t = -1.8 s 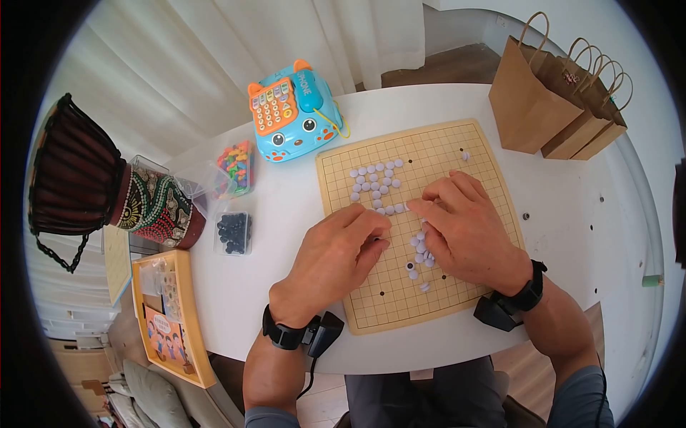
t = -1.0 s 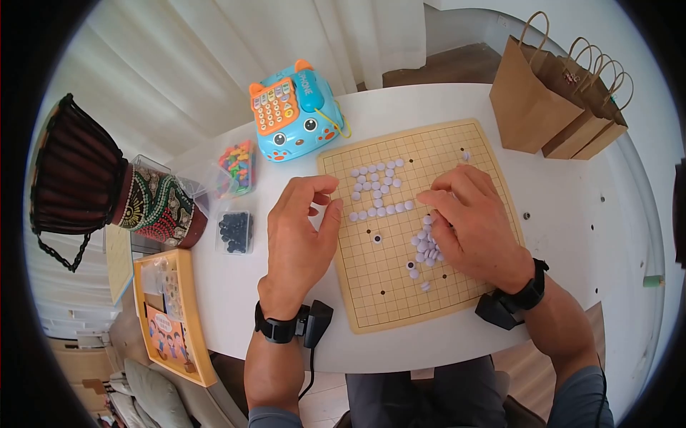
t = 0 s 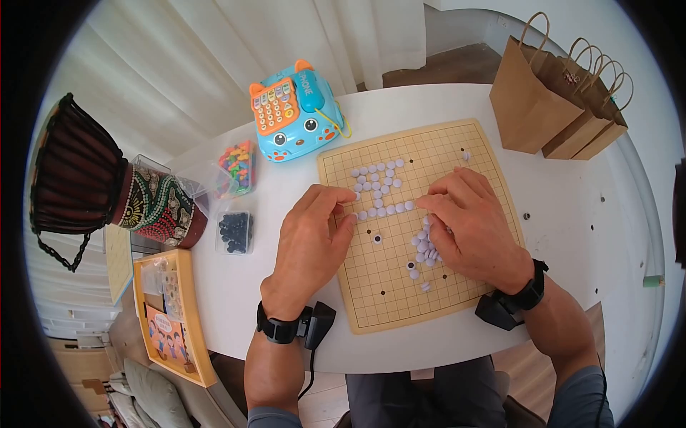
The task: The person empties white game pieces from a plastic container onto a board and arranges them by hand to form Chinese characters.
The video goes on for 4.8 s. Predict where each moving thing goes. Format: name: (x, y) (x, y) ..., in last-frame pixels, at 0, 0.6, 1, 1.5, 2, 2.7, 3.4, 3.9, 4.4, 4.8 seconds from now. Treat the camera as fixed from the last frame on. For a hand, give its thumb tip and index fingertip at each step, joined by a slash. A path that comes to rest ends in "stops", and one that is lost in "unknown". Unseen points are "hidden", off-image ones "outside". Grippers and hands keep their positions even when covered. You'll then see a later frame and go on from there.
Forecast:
left hand: (351, 219)/(350, 199) (353, 219)/(349, 186) (354, 220)/(349, 185) (354, 220)/(349, 184) (355, 220)/(350, 184) (356, 220)/(351, 185) (356, 221)/(351, 186) (359, 225)/(356, 193) (358, 224)/(352, 185) (362, 229)/(357, 191)

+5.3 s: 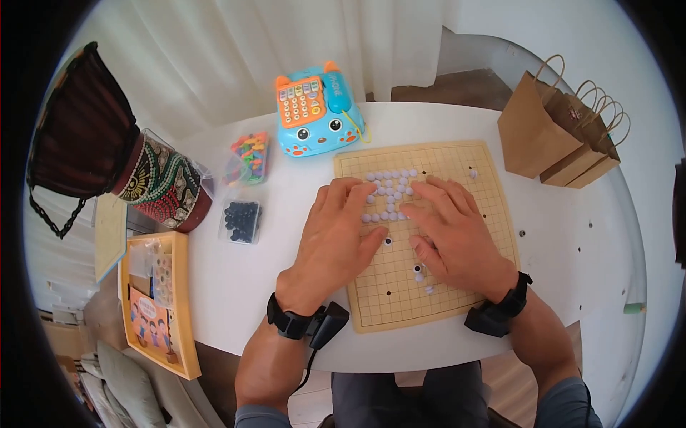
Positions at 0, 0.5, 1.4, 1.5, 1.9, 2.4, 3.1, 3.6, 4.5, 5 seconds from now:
left hand: (377, 233)/(370, 187) (378, 233)/(370, 185) (374, 230)/(373, 193) (373, 228)/(374, 194) (375, 227)/(378, 210) (390, 284)/(396, 232) (403, 294)/(393, 225) (403, 289)/(390, 219) (403, 288)/(390, 219) (403, 284)/(396, 218)
right hand: (418, 240)/(410, 212) (403, 247)/(394, 212) (439, 219)/(445, 199) (435, 227)/(436, 207) (415, 261)/(410, 237) (404, 281)/(408, 239) (405, 283)/(407, 237) (405, 278)/(407, 235) (403, 279)/(403, 235) (419, 251)/(423, 230)

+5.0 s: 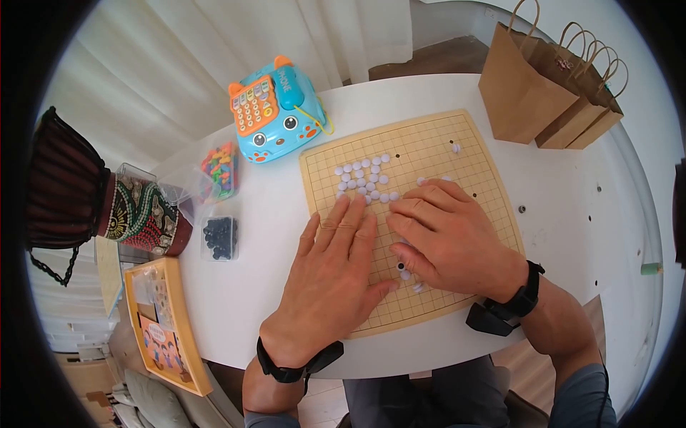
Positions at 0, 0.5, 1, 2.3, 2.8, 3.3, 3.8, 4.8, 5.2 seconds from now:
left hand: (388, 283)/(368, 214) (391, 284)/(375, 213) (392, 280)/(379, 209) (344, 241)/(336, 211) (354, 242)/(348, 214) (350, 240)/(343, 205) (358, 243)/(355, 207) (361, 246)/(362, 212) (362, 246)/(363, 213)
right hand: (398, 248)/(399, 224) (396, 255)/(394, 231) (401, 243)/(399, 218) (398, 252)/(393, 222) (398, 253)/(393, 221) (398, 253)/(394, 222) (397, 257)/(389, 222) (404, 237)/(394, 201) (402, 240)/(396, 217)

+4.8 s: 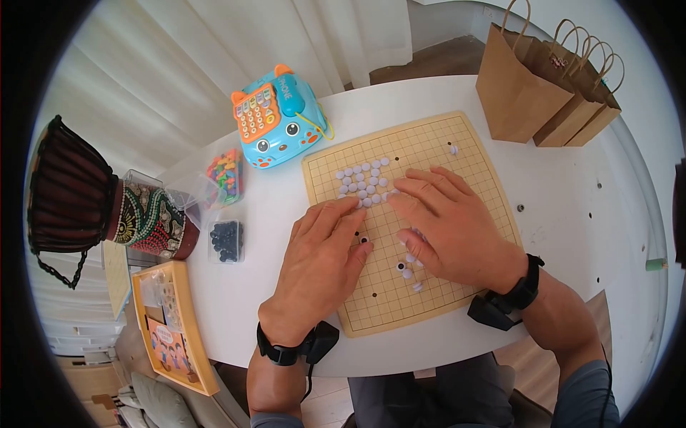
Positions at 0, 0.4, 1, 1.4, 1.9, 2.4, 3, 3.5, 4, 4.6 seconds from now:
left hand: (362, 247)/(362, 213) (363, 247)/(363, 214) (362, 247)/(360, 210) (352, 235)/(332, 181) (353, 234)/(330, 184) (353, 234)/(332, 185) (333, 225)/(332, 205) (333, 221)/(333, 210) (345, 227)/(349, 202) (348, 231)/(352, 204)
right hand: (403, 237)/(393, 202) (401, 240)/(395, 218) (401, 242)/(394, 218) (414, 221)/(406, 200) (414, 219)/(411, 199) unknown

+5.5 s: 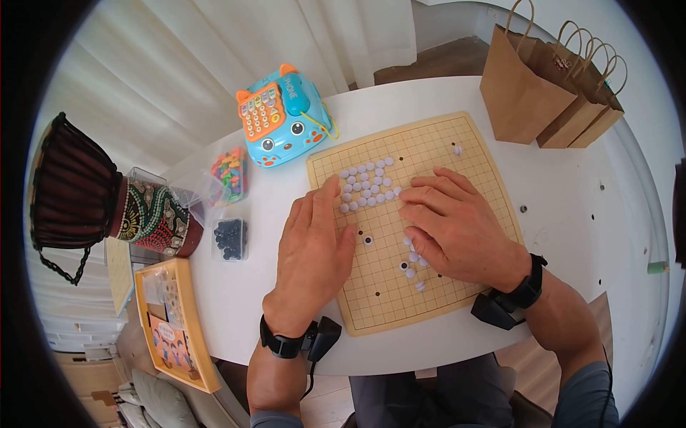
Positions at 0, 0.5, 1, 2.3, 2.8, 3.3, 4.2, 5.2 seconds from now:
left hand: (347, 230)/(336, 180) (351, 230)/(338, 177) (356, 234)/(353, 183) (356, 232)/(352, 181) (356, 232)/(358, 192) (359, 232)/(361, 195) (353, 230)/(355, 197) (352, 229)/(352, 194)

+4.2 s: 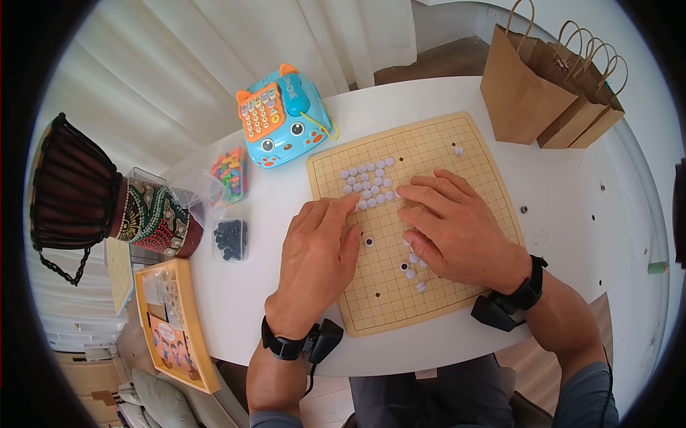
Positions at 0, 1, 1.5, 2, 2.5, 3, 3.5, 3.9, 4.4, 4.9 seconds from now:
left hand: (353, 231)/(355, 197) (352, 230)/(352, 194) (348, 224)/(319, 167) (350, 226)/(325, 170) (351, 226)/(337, 177) (353, 228)/(343, 184) (355, 231)/(356, 199) (364, 235)/(369, 202) (365, 236)/(368, 203) (356, 222)/(337, 174)

